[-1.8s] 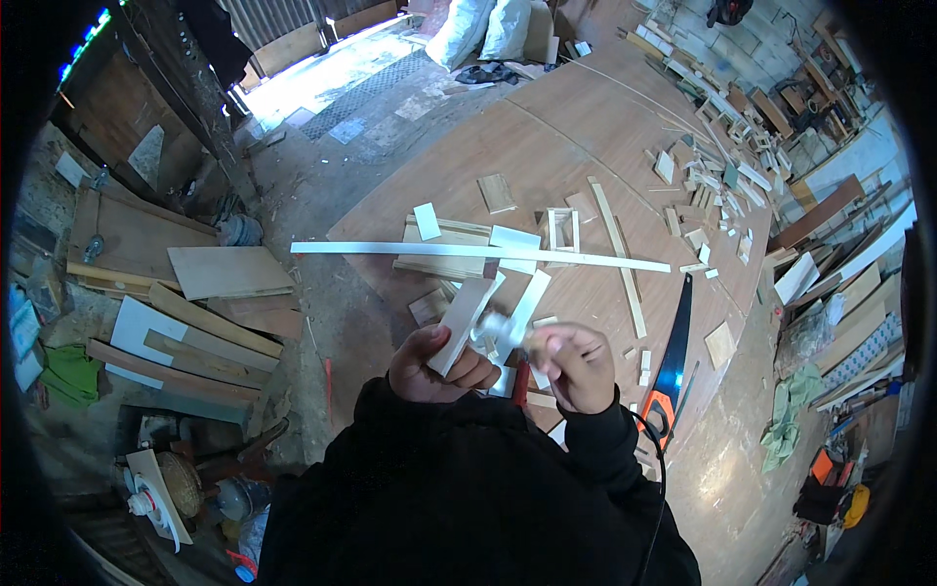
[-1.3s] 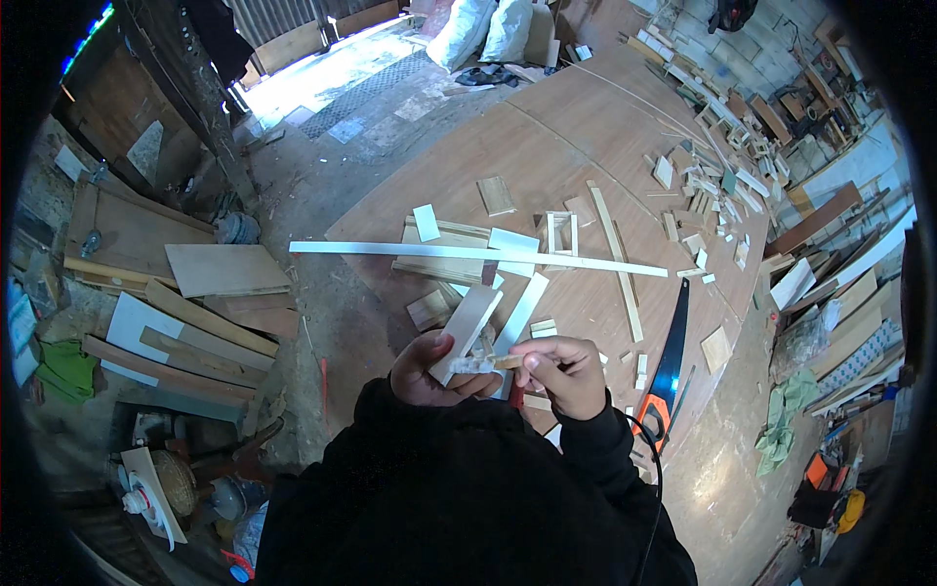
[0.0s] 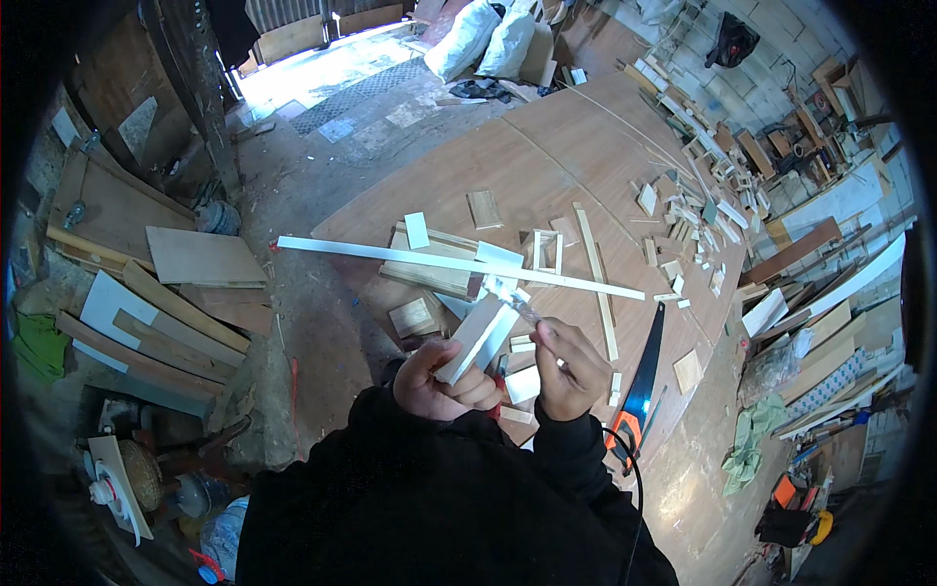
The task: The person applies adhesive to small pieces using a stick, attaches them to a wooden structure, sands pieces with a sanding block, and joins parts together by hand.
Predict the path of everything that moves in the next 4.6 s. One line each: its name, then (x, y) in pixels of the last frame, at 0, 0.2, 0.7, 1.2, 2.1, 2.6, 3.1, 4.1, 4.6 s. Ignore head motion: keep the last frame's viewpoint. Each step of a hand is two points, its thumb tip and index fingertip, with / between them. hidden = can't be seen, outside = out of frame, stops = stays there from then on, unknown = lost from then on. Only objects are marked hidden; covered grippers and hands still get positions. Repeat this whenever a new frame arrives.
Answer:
small white-faced plywood panel: (477, 337) (474, 331) (471, 324) (455, 326) (342, 287) (377, 263) (428, 281) (505, 364) (507, 372)
wooden glue stick: (527, 312) (488, 356) (477, 362) (479, 329) (479, 347) (470, 330) stops
left hand: (449, 334)/(436, 382) (444, 341)/(436, 386) (453, 334)/(443, 376) (429, 328)/(422, 368) (340, 294)/(344, 307) (377, 277)/(367, 285) (402, 299)/(391, 285) (419, 258)/(412, 206) (417, 249)/(420, 212)
right hand: (539, 340)/(540, 330) (515, 370)/(517, 368) (504, 380)/(508, 373) (508, 354)/(507, 349) (493, 354)/(500, 352) (488, 344)/(512, 327) (417, 283)/(430, 295) (503, 368)/(504, 373) (507, 378)/(509, 381)

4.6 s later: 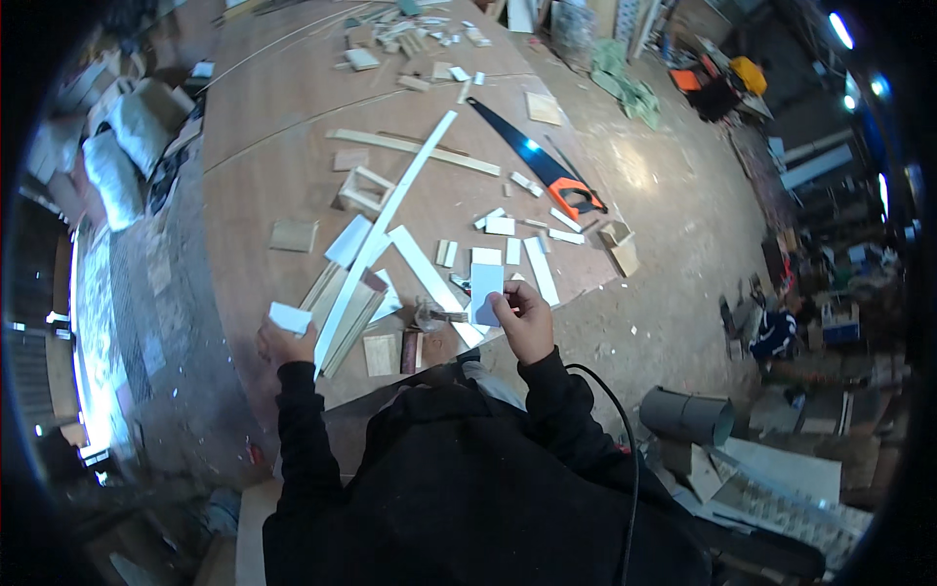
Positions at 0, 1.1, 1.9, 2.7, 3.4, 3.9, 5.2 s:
small white-faced plywood panel: (486, 293) (642, 260) (623, 256) stops
small white-faced plywood panel: (290, 316) (569, 270) (581, 253) stops
left hand: (308, 326)/(271, 310) (583, 288)/(557, 256) (597, 269)/(564, 240) (601, 262)/(567, 236) stops
right hand: (494, 297)/(495, 294) (645, 264)/(644, 264) (624, 268)/(627, 259) (623, 266)/(627, 259) (623, 266)/(627, 258) (623, 267)/(627, 258) (625, 278)/(630, 270)

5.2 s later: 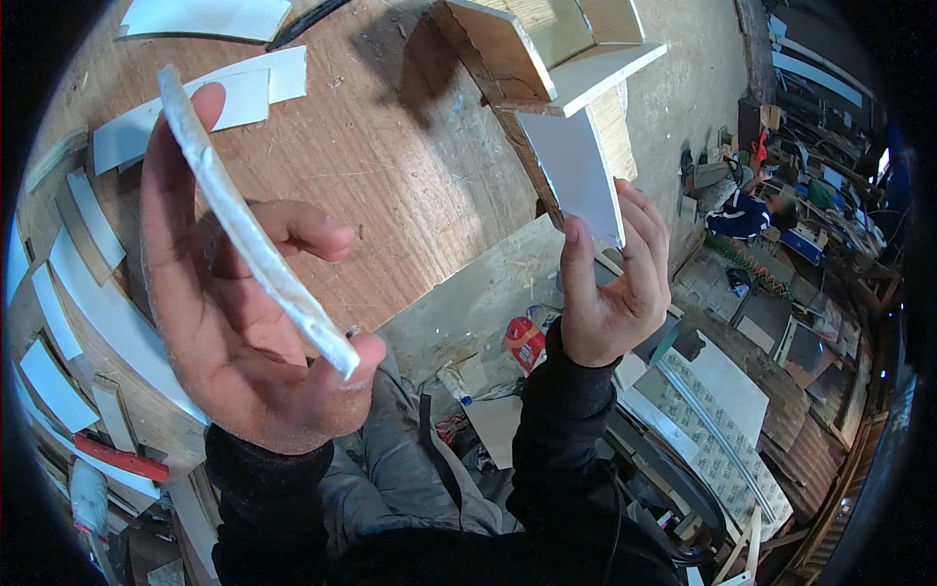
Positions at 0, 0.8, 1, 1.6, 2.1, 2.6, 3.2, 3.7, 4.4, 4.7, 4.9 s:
small white-faced plywood panel: (249, 231) (246, 231) (244, 232) (248, 223) (264, 215) (257, 164) hidden hidden (770, 215) (652, 165) (617, 141)
left hand: (363, 368)/(168, 129) (356, 354)/(170, 125) (358, 365)/(168, 116) (356, 372)/(165, 124) (366, 364)/(178, 122) (344, 293)/(193, 125) unknown
right hand: (564, 225)/(592, 203) (564, 219)/(590, 202) (567, 219)/(593, 201) (565, 218)/(590, 200) (555, 229)/(615, 187) (731, 359)/(754, 307) unknown

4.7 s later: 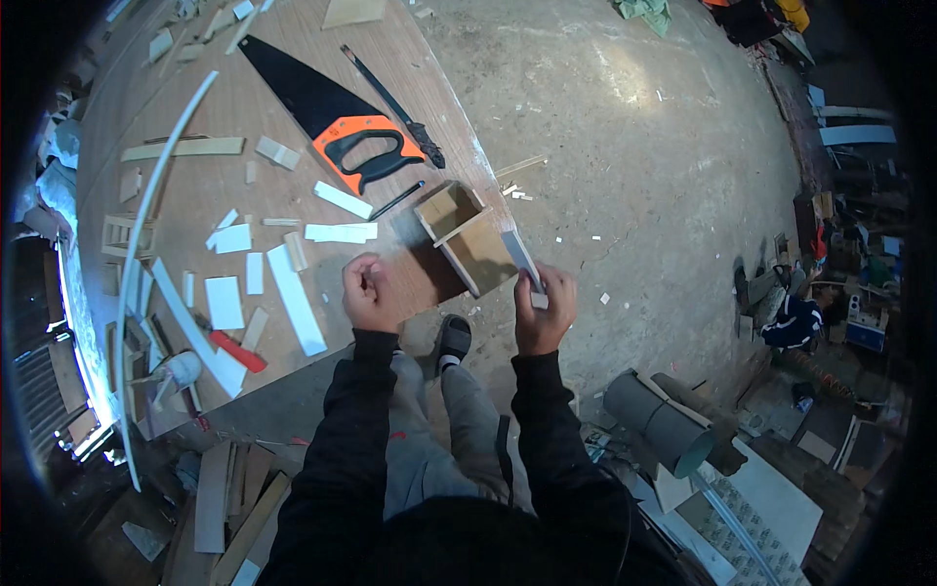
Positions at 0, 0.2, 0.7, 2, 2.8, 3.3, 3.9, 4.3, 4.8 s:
small white-faced plywood panel: (523, 264) (521, 256) (512, 251) hidden (511, 248) (497, 251) stops
left hand: (376, 265)/(371, 259) (382, 275)/(377, 270) (381, 282)/(379, 276) (384, 281)/(379, 275) (382, 281)/(377, 275) (370, 284)/(368, 277) (373, 277)/(366, 277) stops
right hand: (525, 277)/(534, 264) (521, 271)/(528, 256) (513, 263)/(519, 244) unknown

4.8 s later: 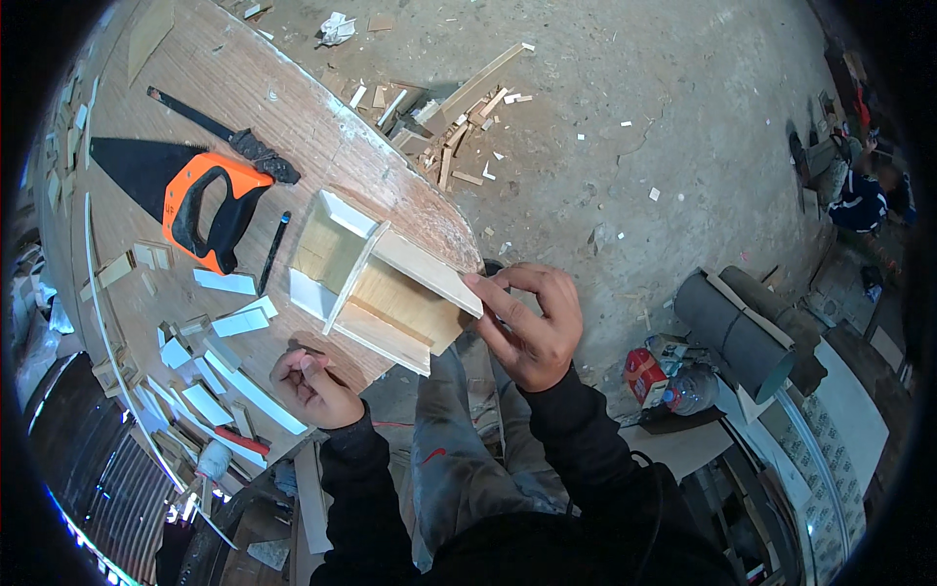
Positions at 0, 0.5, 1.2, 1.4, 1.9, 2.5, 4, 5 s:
left hand: (303, 355)/(301, 354) (303, 357)/(303, 355) (303, 356)/(302, 354) (303, 357)/(301, 355) (309, 355)/(306, 349) (315, 344)/(314, 340) (315, 529)/(323, 521) (287, 424)/(296, 421)
right hand: (490, 311)/(477, 278) (483, 305)/(474, 274) (488, 310)/(474, 275) (485, 304)/(475, 273) (515, 314)/(532, 260) (639, 390)/(638, 344) (457, 554)/(478, 549) (421, 315)/(432, 287)

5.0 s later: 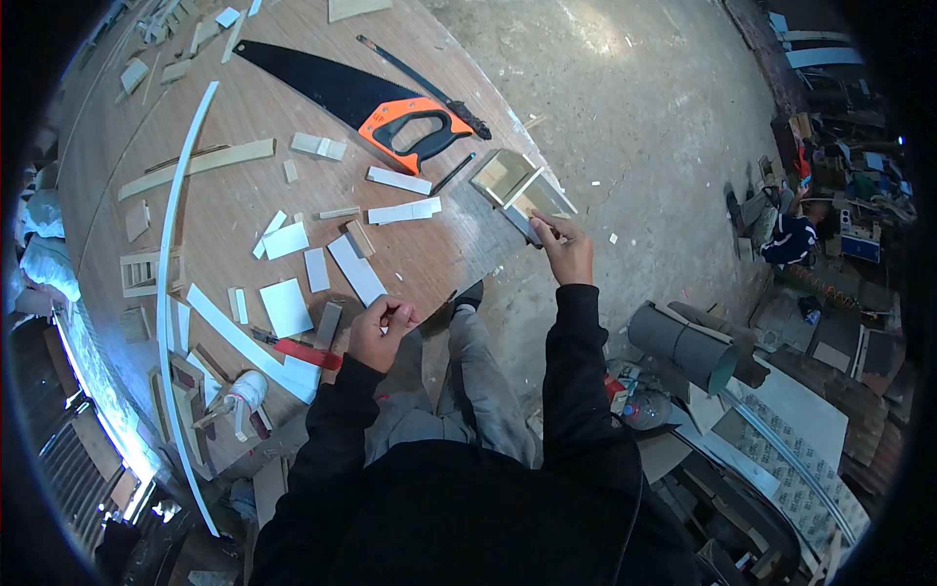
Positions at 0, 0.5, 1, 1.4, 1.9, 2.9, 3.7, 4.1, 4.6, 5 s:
left hand: (404, 309)/(407, 312) (403, 294)/(405, 297) (399, 294)/(401, 296) (397, 294)/(399, 295) (396, 293)/(398, 295) (397, 293)/(399, 295) (415, 364)/(417, 363) (435, 387)/(436, 382) (526, 432)/(524, 426) (528, 456)/(526, 450)
right hand: (535, 223)/(538, 213) (530, 226)/(528, 217) (529, 226)/(528, 221) (529, 225)/(529, 224) (529, 225)/(529, 225) (554, 227)/(553, 221) (464, 393)/(477, 386) (498, 412)/(508, 408) (594, 432)/(599, 425) (592, 450)/(600, 440)

